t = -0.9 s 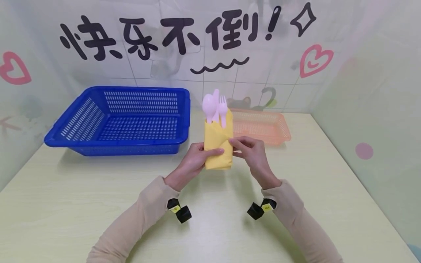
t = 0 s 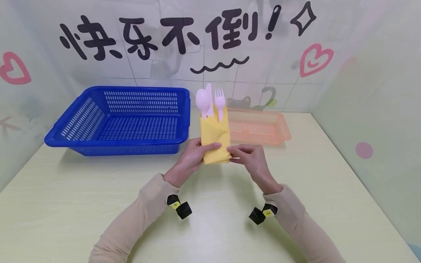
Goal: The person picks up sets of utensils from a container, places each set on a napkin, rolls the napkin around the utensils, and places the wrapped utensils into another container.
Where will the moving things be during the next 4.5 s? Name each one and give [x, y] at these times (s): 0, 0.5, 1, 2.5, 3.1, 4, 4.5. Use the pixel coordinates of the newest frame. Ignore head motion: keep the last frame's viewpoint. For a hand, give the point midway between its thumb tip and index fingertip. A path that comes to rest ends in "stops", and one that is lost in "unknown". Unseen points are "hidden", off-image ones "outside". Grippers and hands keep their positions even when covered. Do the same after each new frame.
yellow napkin bundle with pink utensils: [214, 129] [212, 128] [218, 130] [213, 134] [195, 117] [152, 95] [152, 111]
left hand: [213, 141] [211, 140] [217, 143] [209, 143] [188, 123] [145, 97] [145, 112]
right hand: [221, 149] [219, 152] [211, 160] [213, 145] [196, 125] [154, 97] [154, 111]

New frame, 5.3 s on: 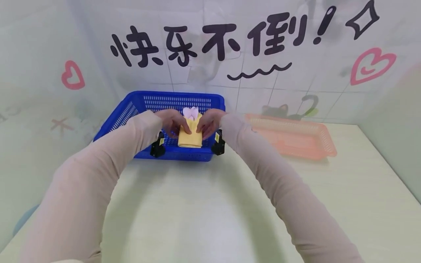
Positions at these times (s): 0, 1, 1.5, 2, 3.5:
yellow napkin bundle with pink utensils: [191, 129] [191, 125] [193, 131] [194, 138] [194, 142]
right hand: [191, 130] [191, 126] [193, 133] [193, 139] [195, 138]

